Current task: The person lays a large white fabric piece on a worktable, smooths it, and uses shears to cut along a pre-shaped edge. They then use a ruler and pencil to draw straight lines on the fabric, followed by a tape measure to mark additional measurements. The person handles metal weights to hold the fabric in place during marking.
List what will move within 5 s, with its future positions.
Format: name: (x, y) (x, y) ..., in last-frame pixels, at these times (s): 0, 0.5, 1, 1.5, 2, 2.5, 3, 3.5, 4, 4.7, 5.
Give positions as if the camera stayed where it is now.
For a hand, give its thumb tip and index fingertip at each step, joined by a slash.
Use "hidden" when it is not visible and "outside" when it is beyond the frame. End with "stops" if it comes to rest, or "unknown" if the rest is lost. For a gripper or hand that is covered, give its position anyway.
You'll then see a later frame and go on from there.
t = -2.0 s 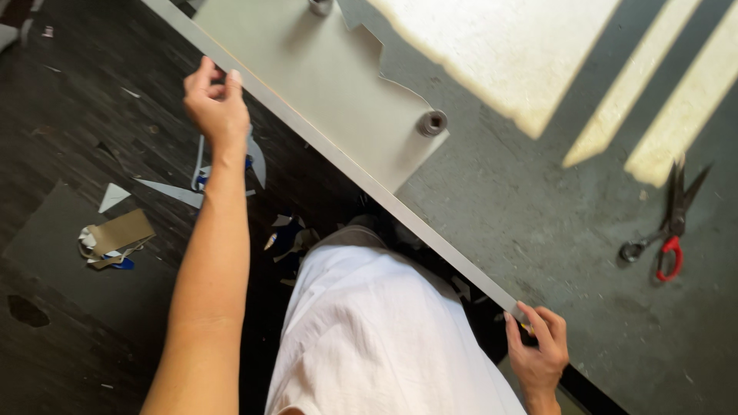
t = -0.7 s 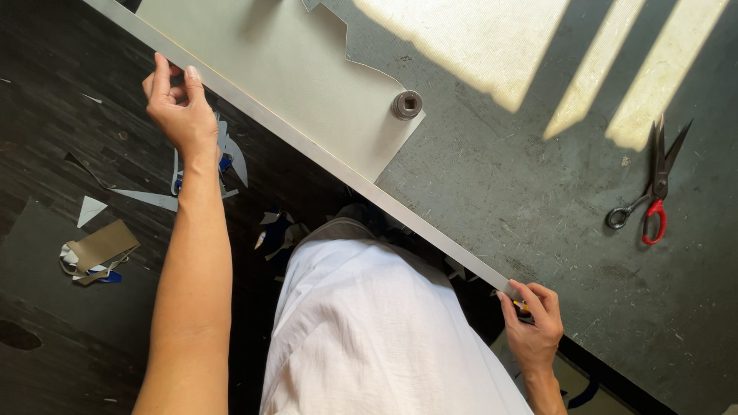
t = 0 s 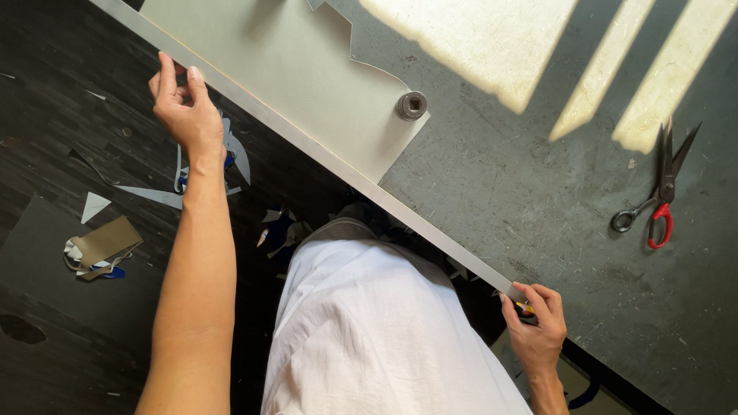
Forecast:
long metal ruler: (321, 153) (321, 156) (321, 155) (324, 157) (322, 158) (321, 154) (299, 137) (292, 132) (308, 146) (317, 155) (322, 157)
yellow pencil: (525, 308) (526, 310) (527, 309) (528, 308) (553, 308) (390, 142) (287, 114) (146, 11) (329, 141) (296, 118) (391, 189)
left hand: (193, 61)/(160, 35) (195, 66)/(163, 42) (194, 66)/(162, 44) (196, 67)/(161, 46) (212, 74)/(187, 60) (289, 129)/(187, 54) (295, 134)/(193, 59) (293, 131)/(195, 60) (291, 128)/(186, 53) (322, 156)/(244, 96) (326, 155)/(243, 94)
right hand: (504, 297)/(516, 282) (504, 297)/(516, 282) (504, 298)/(516, 283) (505, 296)/(516, 282) (531, 291)/(541, 271) (398, 158)/(391, 139) (299, 121)/(284, 105) (154, 11)/(145, 3) (332, 140)/(331, 142) (313, 126)/(297, 117) (401, 193)/(391, 187)

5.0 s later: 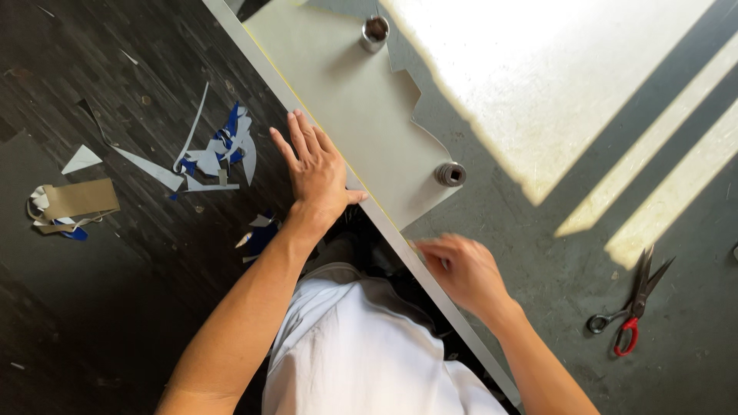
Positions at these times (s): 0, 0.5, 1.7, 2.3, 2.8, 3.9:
long metal ruler: (363, 201) (365, 199) outside outside outside hidden
yellow pencil: (416, 247) (443, 261) outside outside (625, 354) (377, 189)
black tape measure: hidden hidden outside outside (611, 376) (329, 180)
left hand: (362, 197)/(309, 124) (362, 194)/(307, 123) (500, 289)/(509, 277) (619, 387)/(647, 377) (630, 324)/(637, 315) (335, 216)/(355, 177)
right hand: (425, 253)/(416, 244) (423, 294)/(434, 273) outside outside (567, 378)/(616, 353) (340, 211)/(352, 207)

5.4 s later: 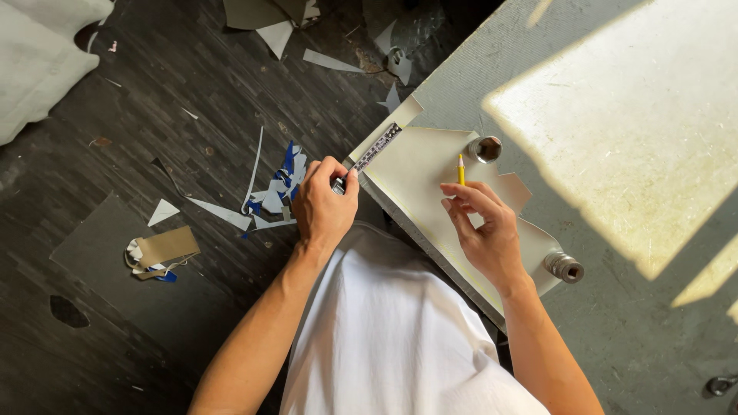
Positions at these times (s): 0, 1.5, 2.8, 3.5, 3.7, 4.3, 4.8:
yellow pencil: (461, 173) (434, 170) (404, 134) stops
right hand: (446, 204)/(443, 187) (438, 197)/(427, 174) (411, 144)/(405, 129) stops

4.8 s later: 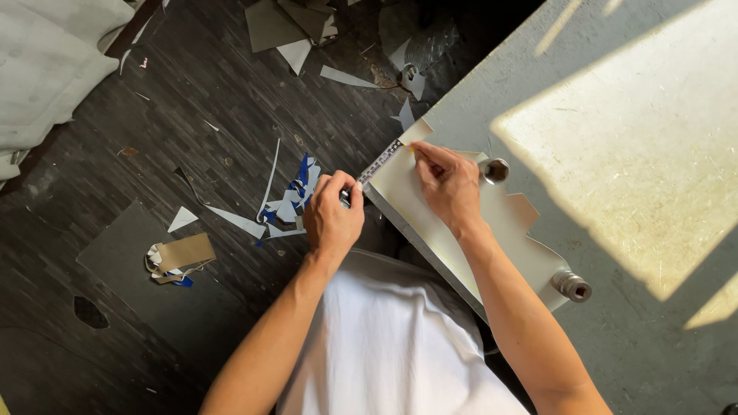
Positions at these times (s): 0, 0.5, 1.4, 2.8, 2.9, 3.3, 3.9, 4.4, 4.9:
yellow pencil: (413, 149) (506, 254) (484, 232) (479, 222) (480, 222) (478, 221) (479, 220) hidden hidden
black tape measure: (345, 197) (340, 203) (406, 259) (410, 261) (410, 261) (411, 261) (412, 260) (445, 288) (521, 295)
left hand: (358, 185)/(350, 189) (362, 194)/(354, 198) (423, 250)/(417, 255) (425, 253)/(418, 258) (425, 252)/(418, 259) (425, 253)/(418, 259) (425, 253)/(419, 258) (468, 282)/(460, 281) (623, 364)/(619, 320)
right hand: (419, 157)/(413, 142) (506, 263)/(503, 241) (496, 247)/(482, 229) (490, 234)/(479, 220) (490, 233)/(479, 220) (489, 232)/(480, 220) (488, 231)/(479, 220) outside outside

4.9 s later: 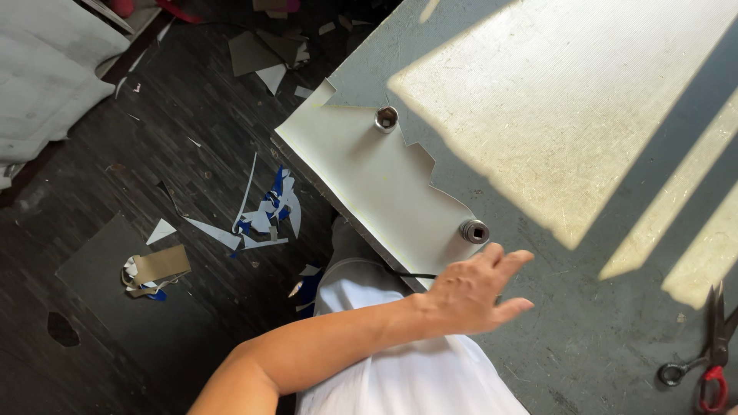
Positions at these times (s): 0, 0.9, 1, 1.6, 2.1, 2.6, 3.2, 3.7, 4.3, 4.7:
long metal ruler: hidden (509, 186) (456, 222) (398, 227) (411, 220) (408, 214) (407, 211) (407, 210) (398, 212) (359, 195)
yellow pencil: hidden (555, 298) (505, 284) (478, 271) (481, 268) (483, 267) (484, 265) (485, 265) (472, 235) (400, 186)
black tape measure: (432, 246) (575, 252) stops
left hand: (523, 303)/(520, 261) (362, 176)/(355, 151) (325, 170)/(312, 145) (366, 181)/(327, 138) (368, 185)/(328, 139) (370, 186)/(329, 140) (371, 186)/(329, 141) (371, 187)/(330, 141) (373, 185)/(331, 140) (378, 186)/(334, 139)
right hand: (705, 377)/(699, 368) (525, 317)/(540, 297) (476, 308)/(489, 285) (457, 287)/(460, 267) (458, 286)/(463, 264) (460, 286)/(466, 263) (462, 286)/(468, 261) (462, 286)/(468, 261) (459, 257)/(453, 229) (407, 194)/(403, 181)

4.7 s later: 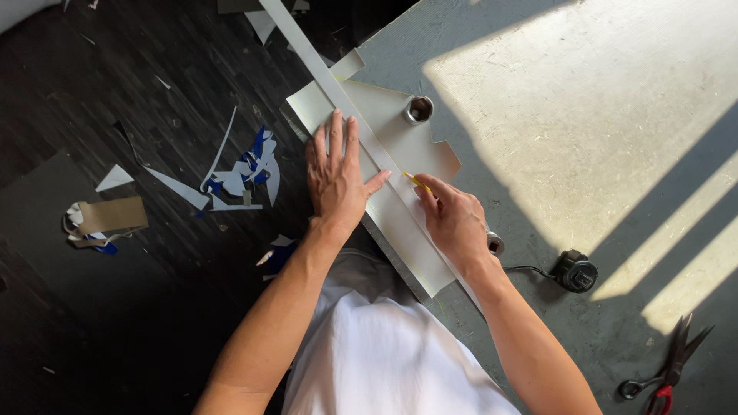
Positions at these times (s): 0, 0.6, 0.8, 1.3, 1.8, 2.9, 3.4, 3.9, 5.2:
long metal ruler: (420, 213) (405, 204) (411, 212) (434, 231) (456, 247) (674, 239) (664, 272) stops
yellow pencil: (415, 181) (335, 75) (379, 137) (489, 244) (506, 282) (659, 348) (610, 266) (621, 316) (332, 150)
black tape measure: (575, 272) (575, 272) (575, 272) (575, 272) (575, 272) (575, 272) (571, 271) (553, 327) (271, 131)
left hand: (388, 175)/(349, 117) (390, 184)/(357, 131) (390, 180)/(353, 120) (380, 173)/(347, 117) (352, 159)/(333, 106) (350, 201)/(348, 175) (393, 235)/(401, 210) (500, 266)/(513, 275) (257, 161)/(277, 127)
right hand: (421, 191)/(418, 176) (344, 83)/(336, 74) (394, 147)/(390, 149) (481, 271)/(478, 251) (470, 305)/(486, 295) (602, 326)/(622, 329) (540, 284)/(586, 257) (513, 330)/(571, 305) (295, 166)/(302, 154)

